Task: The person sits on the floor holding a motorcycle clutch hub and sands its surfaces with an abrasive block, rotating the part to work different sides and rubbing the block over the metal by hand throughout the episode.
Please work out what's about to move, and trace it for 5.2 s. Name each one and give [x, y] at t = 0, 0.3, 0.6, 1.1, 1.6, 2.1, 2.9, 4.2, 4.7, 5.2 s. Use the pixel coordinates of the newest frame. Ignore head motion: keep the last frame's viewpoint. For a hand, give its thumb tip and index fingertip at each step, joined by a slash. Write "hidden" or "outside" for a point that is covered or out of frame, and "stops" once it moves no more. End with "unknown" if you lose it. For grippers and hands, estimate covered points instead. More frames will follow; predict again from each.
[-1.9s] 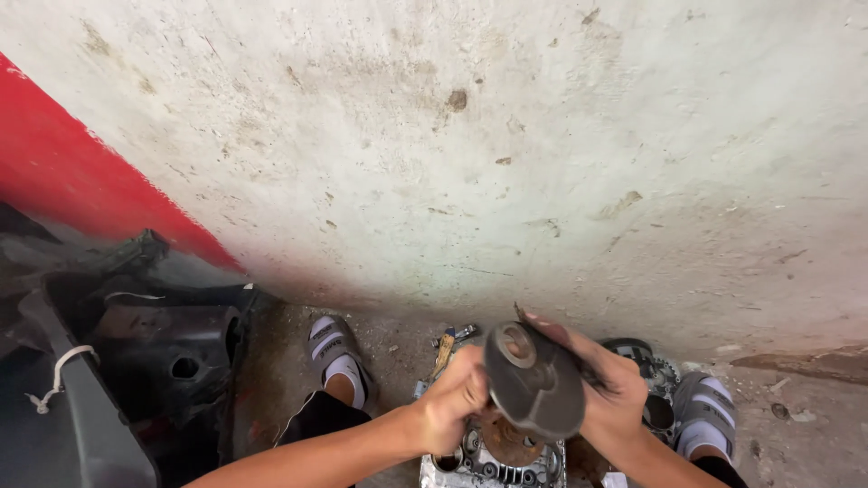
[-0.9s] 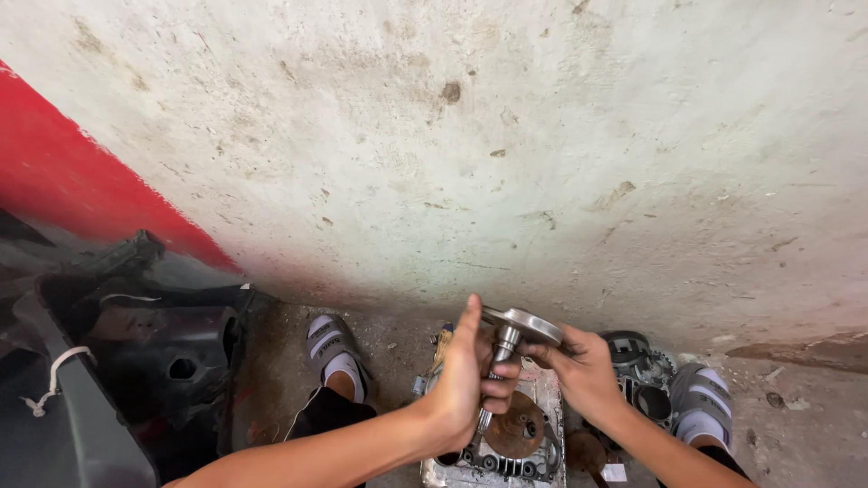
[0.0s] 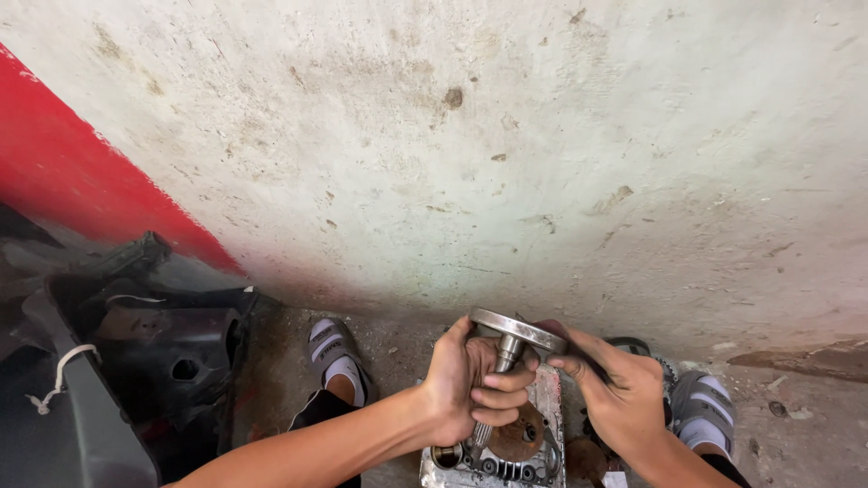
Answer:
steel disc with splined shaft (hub): [514, 339] [532, 337] [527, 335] [531, 346] [529, 348] [531, 354] [516, 352] [492, 341] stops
folded gray abrasive pad: [559, 335] [554, 344] [562, 326] [561, 326] [556, 330] [554, 327] [576, 362] [521, 343] [526, 361] [518, 346]
left hand: [467, 309]/[519, 368] [468, 291]/[555, 357] [474, 299]/[547, 355] [476, 315]/[526, 360] [480, 319]/[531, 360] [477, 326]/[541, 355] [469, 314]/[513, 379] [458, 311]/[492, 381] [456, 308]/[496, 370] [471, 315]/[493, 377]
right hand: [562, 357]/[560, 326] [579, 346]/[571, 320] [569, 344]/[562, 318] [566, 349]/[558, 316] [562, 356]/[552, 323] [572, 352]/[561, 319] [566, 377]/[561, 337] [546, 373]/[521, 356] [554, 389]/[521, 371] [535, 390]/[506, 361]

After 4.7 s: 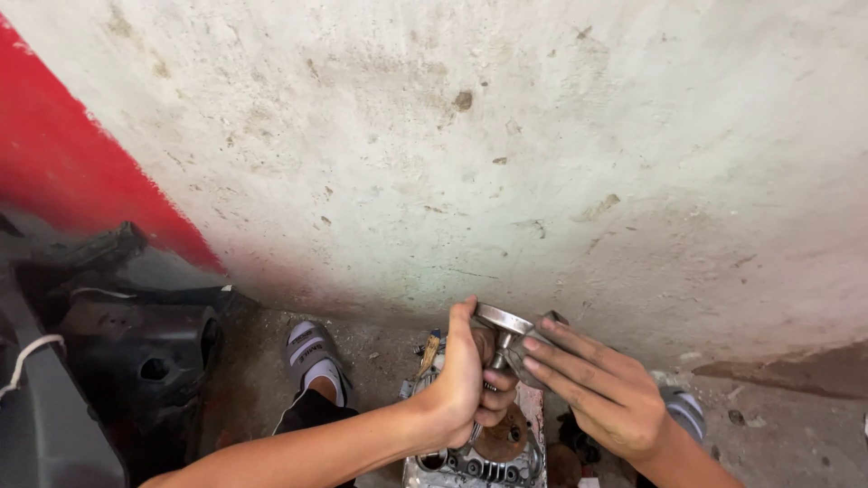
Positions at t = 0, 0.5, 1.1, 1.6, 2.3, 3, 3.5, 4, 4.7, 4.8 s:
steel disc with splined shaft (hub): [503, 327] [498, 327] [488, 328] [489, 317] [454, 416] [454, 460] [465, 444] [450, 442] [458, 442] [444, 438]
folded gray abrasive pad: [534, 346] [527, 333] [513, 340] [528, 331] [487, 425] [473, 435] [477, 463] [475, 431] [473, 465] [470, 430]
left hand: [466, 299]/[503, 357] [477, 307]/[497, 366] [453, 303]/[492, 357] [444, 295]/[481, 351] [396, 410]/[477, 408] [413, 457]/[470, 432] [412, 451]/[460, 426] [415, 443]/[478, 444] [413, 442]/[465, 419] [415, 438]/[467, 421]
right hand: [559, 374]/[532, 353] [541, 375]/[516, 345] [538, 371]/[514, 345] [545, 363]/[526, 337] [502, 459]/[485, 425] outside/[476, 429] outside/[477, 464] [465, 483]/[474, 430] outside/[455, 471] outside/[463, 434]

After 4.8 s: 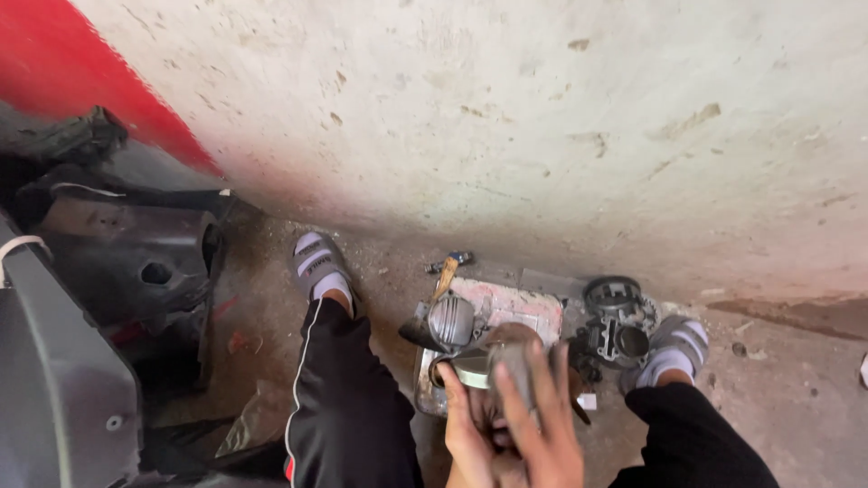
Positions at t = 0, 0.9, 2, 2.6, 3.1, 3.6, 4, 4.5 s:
steel disc with splined shaft (hub): [473, 371] [473, 376] [476, 379] [479, 383] [489, 382] [479, 384] [490, 383] [478, 384]
folded gray abrasive pad: [509, 366] [510, 376] [503, 397] [511, 380] [518, 346] [510, 373] [524, 349] [512, 385]
left hand: [441, 371]/[498, 354] [438, 372]/[496, 352] [429, 372]/[484, 354] [444, 374]/[513, 366] [439, 370]/[517, 375] [443, 370]/[521, 370] [448, 377]/[509, 361] [437, 375]/[498, 366]
right hand: [488, 427]/[503, 370] [489, 439]/[503, 386] [494, 452]/[497, 406] [515, 449]/[513, 389] [538, 408]/[528, 348] [509, 434]/[521, 378] [520, 423]/[535, 360] [512, 452]/[513, 401]

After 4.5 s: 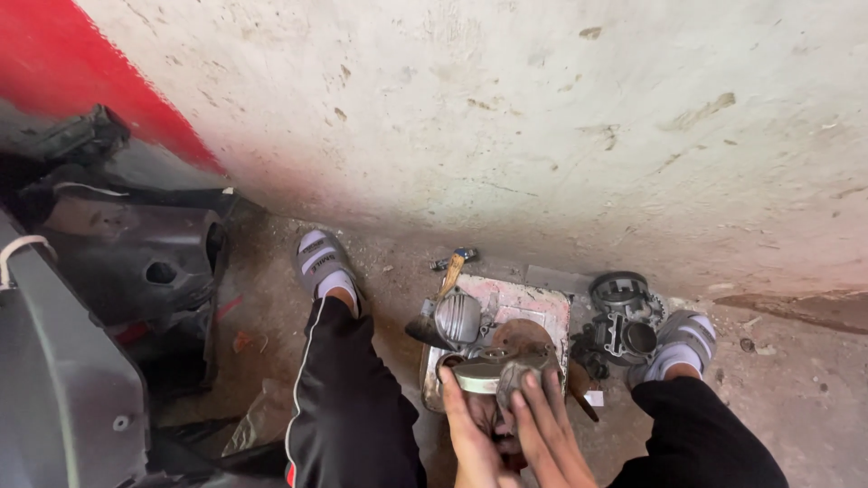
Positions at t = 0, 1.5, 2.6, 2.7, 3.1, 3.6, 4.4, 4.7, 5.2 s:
steel disc with splined shaft (hub): [481, 378] [482, 385] [496, 387] [489, 383] [477, 377] [489, 381] [472, 377] [472, 384] [500, 388]
folded gray abrasive pad: [518, 380] [516, 387] [529, 347] [523, 360] [508, 384] [519, 347] [502, 383] [503, 389] [537, 348]
left hand: [440, 369]/[502, 360] [446, 380]/[502, 366] [449, 377]/[531, 383] [446, 373]/[514, 394] [442, 371]/[492, 353] [451, 371]/[507, 363] [445, 370]/[503, 357] [444, 374]/[503, 358] [445, 369]/[521, 371]
right hand: [518, 446]/[519, 395] [510, 456]/[521, 403] [524, 452]/[538, 361] [504, 454]/[532, 380] [504, 441]/[510, 403] [505, 439]/[530, 362] [503, 446]/[512, 394] [507, 449]/[511, 400] [501, 439]/[553, 361]

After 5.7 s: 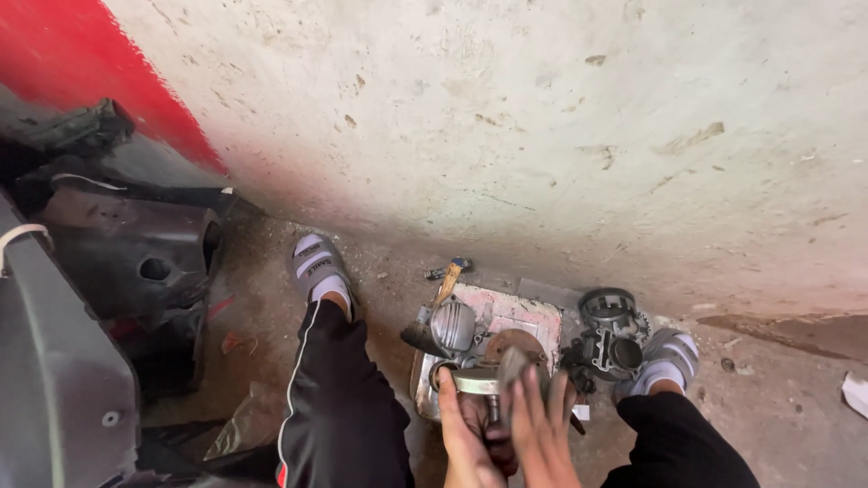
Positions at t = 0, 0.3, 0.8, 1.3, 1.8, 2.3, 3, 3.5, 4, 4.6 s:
steel disc with splined shaft (hub): [480, 384] [465, 380] [465, 378] [481, 386] [458, 377] [480, 388] [500, 391] stops
folded gray abrasive pad: [514, 369] [494, 372] [494, 367] [508, 347] [484, 378] [499, 345] [552, 389] [551, 367] [564, 383] [560, 376]
left hand: [443, 378]/[505, 370] [436, 377]/[489, 365] [441, 373]/[500, 360] [447, 380]/[501, 357] [436, 375]/[491, 358] [441, 374]/[497, 347] [442, 368]/[518, 398] [446, 364]/[512, 416] [452, 377]/[527, 392] [451, 377]/[528, 391]
right hand: [505, 423]/[525, 381] [467, 463]/[500, 390] [468, 464]/[502, 385] [482, 442]/[520, 349] [485, 445]/[493, 395] [478, 442]/[513, 350] [541, 435]/[555, 383] [550, 423]/[562, 386] [568, 411]/[578, 396] [535, 427]/[563, 377]

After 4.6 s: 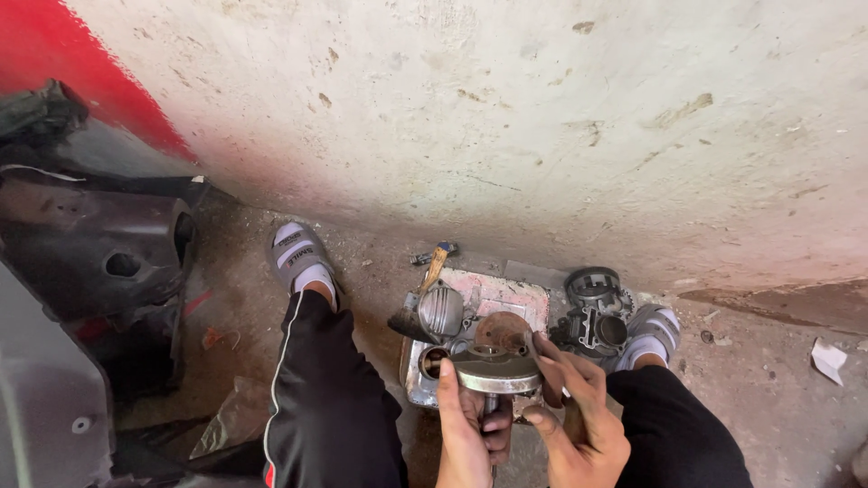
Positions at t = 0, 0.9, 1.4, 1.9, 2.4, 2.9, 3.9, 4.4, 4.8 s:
steel disc with splined shaft (hub): [495, 375] [482, 368] [486, 371] [474, 374] [479, 376] [485, 371] [475, 376] [476, 375] [471, 368]
folded gray abrasive pad: [548, 358] [515, 358] [527, 359] [512, 349] [513, 342] [520, 374] [510, 374] [511, 376] [503, 371]
left hand: [438, 364]/[516, 374] [445, 364]/[500, 378] [436, 366]/[509, 368] [430, 365]/[498, 377] [436, 365]/[510, 373] [441, 358]/[508, 362] [442, 368]/[508, 372] stops
right hand: [524, 410]/[551, 358] [532, 402]/[512, 378] [545, 414]/[525, 380] [533, 411]/[511, 370] [531, 404]/[512, 358] [525, 434]/[511, 393] [509, 437]/[508, 392] [514, 441]/[509, 393] [512, 422]/[504, 379]

